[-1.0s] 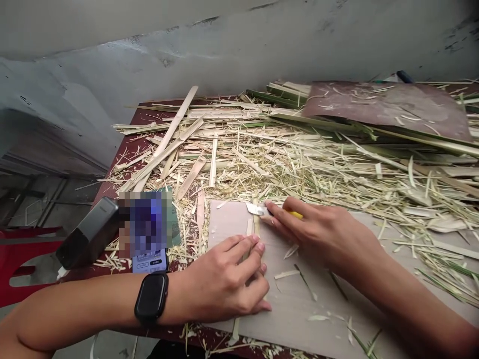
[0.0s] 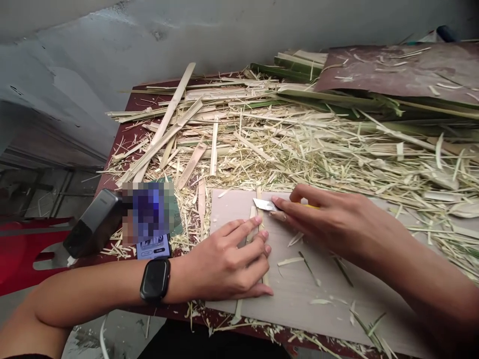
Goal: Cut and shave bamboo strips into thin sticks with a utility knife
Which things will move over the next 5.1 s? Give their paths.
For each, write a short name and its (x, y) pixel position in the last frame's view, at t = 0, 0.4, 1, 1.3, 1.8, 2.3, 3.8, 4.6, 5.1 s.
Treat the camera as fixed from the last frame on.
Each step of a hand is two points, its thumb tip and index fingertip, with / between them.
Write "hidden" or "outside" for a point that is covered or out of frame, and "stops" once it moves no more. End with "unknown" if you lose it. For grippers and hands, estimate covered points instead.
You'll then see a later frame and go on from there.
long pale bamboo strip: (263, 237) (261, 235) (262, 234) (262, 232) (261, 233) (261, 231) (261, 227) (271, 241) (271, 241)
left hand: (277, 295)/(264, 251) (275, 292)/(263, 253) (276, 292)/(263, 252) (275, 288)/(263, 252) (274, 288)/(262, 250) (274, 289)/(263, 249) (275, 288)/(263, 250) outside outside/(280, 325)
right hand: (287, 211)/(275, 206) (277, 209)/(270, 202) (285, 207)/(274, 201) (274, 205)/(272, 198) (284, 205)/(278, 199) (287, 202)/(279, 196) (280, 208)/(275, 204) (275, 204)/(274, 196) (280, 206)/(272, 198)

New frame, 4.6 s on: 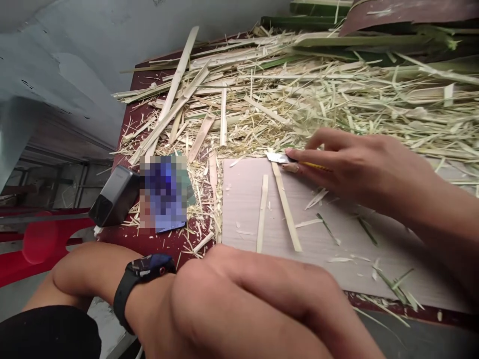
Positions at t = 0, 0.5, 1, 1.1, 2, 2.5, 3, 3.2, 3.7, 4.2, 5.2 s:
yellow utility knife: (314, 165) (319, 169) (331, 175) (332, 175) (321, 189) (317, 184) (330, 182) (330, 182) (330, 182) (304, 177) (326, 173)
long pale bamboo strip: (287, 206) (287, 206) (283, 196) (282, 195) (274, 197) (275, 194) (264, 152) (266, 155) (269, 165) (278, 201) (276, 203)
left hand: outside/(276, 345) (286, 325)/(297, 279) (297, 266)/(295, 236) (295, 265)/(291, 237) (280, 246)/(282, 238) (290, 260)/(284, 237) (294, 259)/(280, 243) (295, 263)/(281, 242) (292, 259)/(292, 240) (292, 261)/(283, 236) (282, 248)/(277, 241)
right hand: (292, 166)/(290, 161) (297, 167)/(288, 164) (305, 175)/(289, 168) (307, 175)/(288, 170) (301, 189)/(284, 183) (303, 184)/(287, 178) (250, 196)/(228, 192) (210, 193)/(189, 193) (188, 198)/(167, 200) (269, 173)/(258, 165) (310, 183)/(287, 176)

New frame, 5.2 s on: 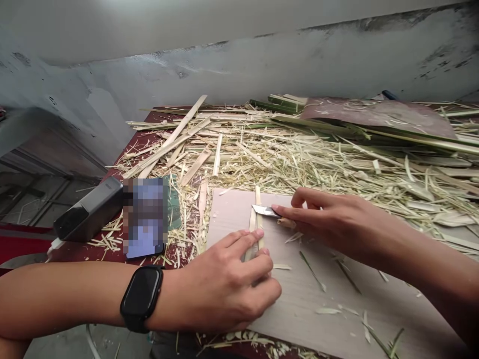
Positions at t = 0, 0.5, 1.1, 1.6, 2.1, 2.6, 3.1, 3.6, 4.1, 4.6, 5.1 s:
yellow utility knife: (303, 212) (301, 205) (303, 209) (302, 206) (303, 210) (299, 206) (302, 207) (304, 206) (301, 204) (308, 196) (305, 207)
long pale bamboo strip: (260, 237) (260, 234) (265, 247) stops
left hand: (266, 291)/(262, 281) (265, 287)/(264, 280) (279, 309)/(268, 257) (280, 311)/(269, 266) (279, 312)/(268, 265) (280, 310)/(268, 266) (282, 312)/(267, 265) (284, 312)/(268, 264) (282, 312)/(268, 266) (282, 313)/(267, 266) (278, 311)/(265, 265)
right hand: (290, 220)/(271, 213) (284, 212)/(269, 203) (291, 216)/(271, 209) (288, 212)/(272, 207) (295, 215)/(275, 211) (290, 210)/(270, 204) (293, 213)/(276, 208) (291, 211)/(275, 205) (282, 209)/(273, 206) (287, 202)/(280, 200) (292, 213)/(275, 205)

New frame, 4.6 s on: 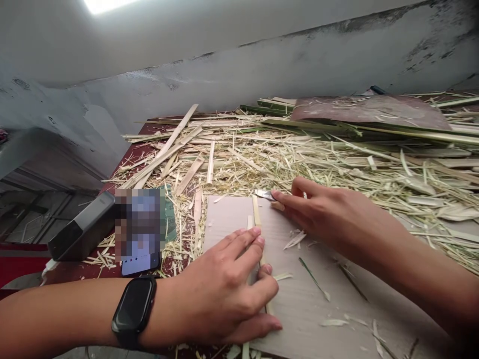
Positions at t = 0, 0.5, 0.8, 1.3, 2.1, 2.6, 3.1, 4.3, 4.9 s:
yellow utility knife: (303, 199) (301, 210) (299, 207) (299, 207) (302, 201) (309, 200) (321, 187) (308, 212) (303, 219)
long pale bamboo strip: (262, 255) (262, 254) (261, 256) (260, 257) (253, 246) (237, 263) (243, 227) (265, 259) (260, 258)
narrow whitish bamboo strip: (250, 222) (250, 222) (250, 222) (250, 222) (250, 222) (244, 307) (239, 302) (218, 220) (212, 223)
left hand: (284, 328)/(266, 276) (279, 326)/(264, 275) (281, 326)/(262, 275) (279, 325)/(262, 270) (269, 316)/(255, 257) (234, 257)/(235, 258) (239, 234)/(253, 228) (270, 324)/(279, 275) (273, 338)/(263, 282)
right hand: (281, 207)/(276, 204) (287, 218)/(271, 210) (282, 215)/(268, 208) (283, 214)/(268, 207) (283, 200)/(267, 191) (292, 198)/(271, 191) (297, 187)/(281, 176) (289, 214)/(269, 206) (287, 223)/(271, 217)

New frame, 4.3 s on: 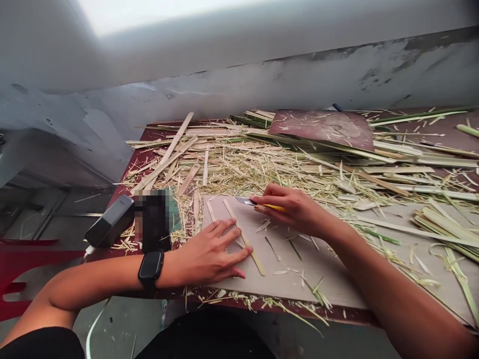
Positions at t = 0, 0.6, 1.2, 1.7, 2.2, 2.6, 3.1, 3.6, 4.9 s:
yellow utility knife: (272, 206) (270, 211) (266, 215) (264, 214) (265, 211) (261, 202) (261, 200) (268, 211) (267, 206)
left hand: (245, 275)/(252, 248) (246, 283)/(243, 253) stops
right hand: (260, 208)/(249, 203) (259, 214)/(250, 210) (256, 218)/(249, 214) (256, 217)/(253, 214) (255, 213)/(251, 212) (250, 208)/(247, 206) (248, 204)/(247, 201) (258, 212)/(249, 209) (256, 208)/(251, 205)

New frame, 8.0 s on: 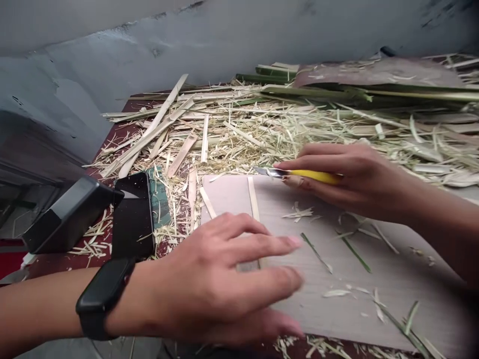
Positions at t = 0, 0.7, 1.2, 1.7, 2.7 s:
yellow utility knife: (311, 176) (302, 197) (306, 194) (296, 187) (302, 202)
long pale bamboo strip: (256, 219) (256, 231) (256, 232) (256, 232) (250, 215)
left hand: (296, 328)/(280, 270) (275, 300)/(265, 246) (278, 302)/(267, 246) (276, 300)/(263, 244) (271, 278)/(260, 237)
right hand: (292, 178)/(275, 175) (282, 199)/(265, 195) (284, 196)/(269, 195) (277, 195)/(263, 192) (281, 202)/(264, 198)

